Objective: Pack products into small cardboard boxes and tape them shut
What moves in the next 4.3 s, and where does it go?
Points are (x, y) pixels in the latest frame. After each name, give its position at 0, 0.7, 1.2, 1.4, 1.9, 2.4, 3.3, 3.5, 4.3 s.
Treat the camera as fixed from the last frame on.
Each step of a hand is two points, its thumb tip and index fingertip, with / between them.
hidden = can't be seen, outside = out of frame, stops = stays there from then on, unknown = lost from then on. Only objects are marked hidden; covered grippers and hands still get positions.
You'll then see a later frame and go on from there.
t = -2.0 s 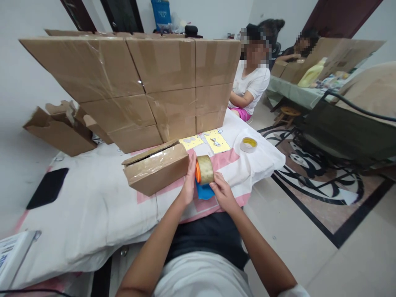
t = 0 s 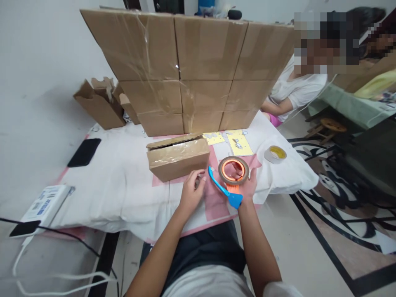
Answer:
clear brownish packing tape roll: (229, 185) (222, 195) (212, 185) (208, 183) (207, 184) (203, 189) (172, 177) (181, 178) (186, 179)
orange and blue tape dispenser: (226, 205) (226, 218) (212, 201) (208, 202) (210, 203) (211, 208) (220, 181) (225, 194) (233, 196)
left hand: (204, 177)/(206, 172) (200, 209)/(203, 200) (207, 199)/(206, 168) (210, 199)/(212, 164) (208, 197)/(206, 167) (209, 202)/(201, 173) (158, 164)/(187, 174) (163, 164)/(191, 170) (174, 172)/(177, 167)

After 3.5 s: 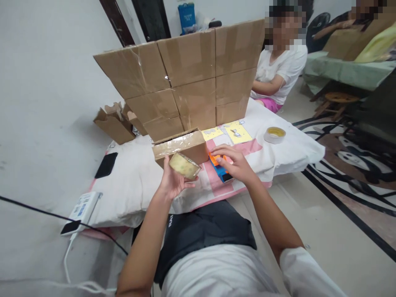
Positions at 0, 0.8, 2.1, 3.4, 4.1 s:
clear brownish packing tape roll: (184, 167) (188, 165) (203, 157) (198, 155) (221, 139)
left hand: (167, 156)/(193, 159) (176, 158)/(179, 157) (208, 160)/(196, 145) (204, 159)/(192, 146) (229, 148)/(210, 125)
right hand: (217, 159)/(212, 157) (214, 176)/(218, 182) (212, 173)/(212, 159) (226, 181)/(225, 184) (248, 181)/(242, 173)

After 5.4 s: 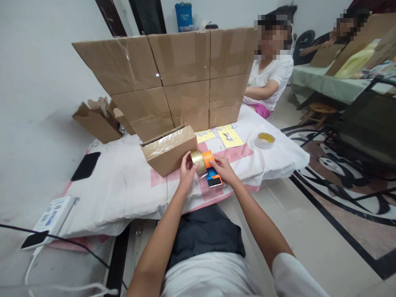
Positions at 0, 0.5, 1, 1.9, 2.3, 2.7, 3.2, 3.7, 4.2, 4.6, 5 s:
clear brownish packing tape roll: (198, 162) (195, 162) (198, 162) (208, 158) (208, 159) (209, 158) (209, 158) (208, 159) (208, 160) (216, 157) (222, 150)
orange and blue tape dispenser: (212, 171) (207, 172) (205, 177) (206, 174) (206, 175) (208, 174) (206, 174) (206, 177) (206, 177) (211, 171) (216, 165)
left hand: (198, 162)/(191, 152) (196, 164)/(190, 152) (199, 166)/(191, 149) (202, 182)/(204, 174) (203, 174)/(203, 167) (202, 181)/(207, 172) (204, 191)/(209, 188) (209, 188)/(202, 188) (210, 185)/(210, 192) (212, 189)/(208, 198) (214, 198)/(210, 208)
right hand: (210, 161)/(208, 163) (207, 163)/(206, 169) (207, 160)/(201, 169) (212, 153)/(208, 163) (212, 154)/(207, 163) (213, 154)/(209, 163) (208, 156)/(205, 160) (209, 157)/(205, 160) (209, 157)/(205, 161) (224, 149)/(217, 157) (234, 142)/(222, 149)

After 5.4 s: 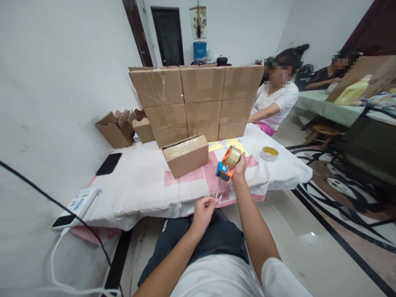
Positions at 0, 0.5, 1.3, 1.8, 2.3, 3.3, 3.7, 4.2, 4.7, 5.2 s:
clear brownish packing tape roll: (232, 157) (225, 164) (238, 149) stops
orange and blue tape dispenser: (225, 169) (221, 180) (234, 159) stops
strip of clear tape: (217, 197) (209, 197) (172, 180) (179, 171) (183, 163) (173, 145) (176, 150) (177, 152) (179, 153) (180, 152)
left hand: (218, 198)/(215, 209) (210, 195)/(209, 201) (175, 177)/(176, 182) (180, 174)/(182, 180) (184, 169)/(186, 173) (170, 156)/(169, 148) (178, 161)/(180, 155) (179, 163)/(181, 156) stops
right hand: (244, 151)/(232, 153) (236, 153)/(227, 164) (247, 142)/(241, 148) (184, 171)/(179, 164) (186, 156)/(186, 160) (172, 140)/(175, 144) (174, 143)/(177, 146) (172, 147)/(176, 142) (175, 147)/(183, 142) (179, 140)/(184, 140)

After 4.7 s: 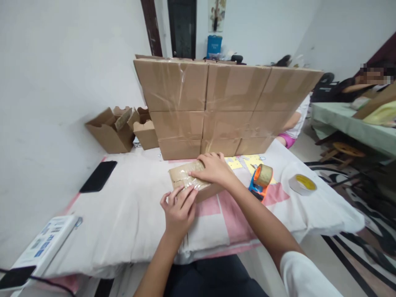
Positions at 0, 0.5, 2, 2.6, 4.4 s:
small taped cardboard box: (195, 181) (193, 182) (191, 183) (193, 187) (191, 198)
strip of clear tape: (193, 181) (195, 180) (203, 183) (207, 192) hidden
small sticker: hidden hidden (265, 163) (230, 195) hidden
left hand: (192, 198)/(197, 189) (193, 200)/(197, 191) (178, 199)/(175, 196) (181, 198)/(178, 196) (209, 228)/(189, 213)
right hand: (188, 172)/(197, 163) (195, 163)/(200, 161) (266, 165)/(273, 167) (230, 195)/(231, 196) (211, 228)/(214, 195)

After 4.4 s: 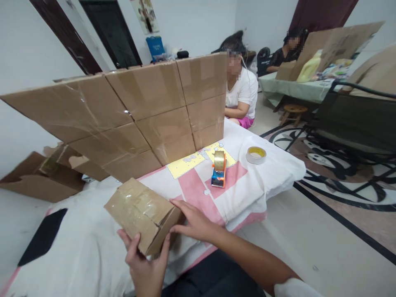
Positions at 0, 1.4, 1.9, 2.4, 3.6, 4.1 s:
small taped cardboard box: (144, 214) (242, 118) (238, 120) (238, 120) hidden hidden
white tape roll with yellow core: (256, 155) (256, 155) (256, 155) (250, 172) hidden hidden
open cardboard box with notched flaps: (40, 177) hidden hidden hidden (32, 175) (42, 168)
left hand: (170, 236)/(138, 233) (249, 129)/(242, 120) (235, 120)/(234, 124) (157, 186)/(156, 188) (62, 186)/(29, 192) (70, 179)/(24, 192)
right hand: (169, 236)/(169, 201) (256, 137)/(258, 129) (256, 138)/(254, 137) (245, 157)/(245, 161) (90, 187)/(87, 188) (77, 184)/(78, 174)

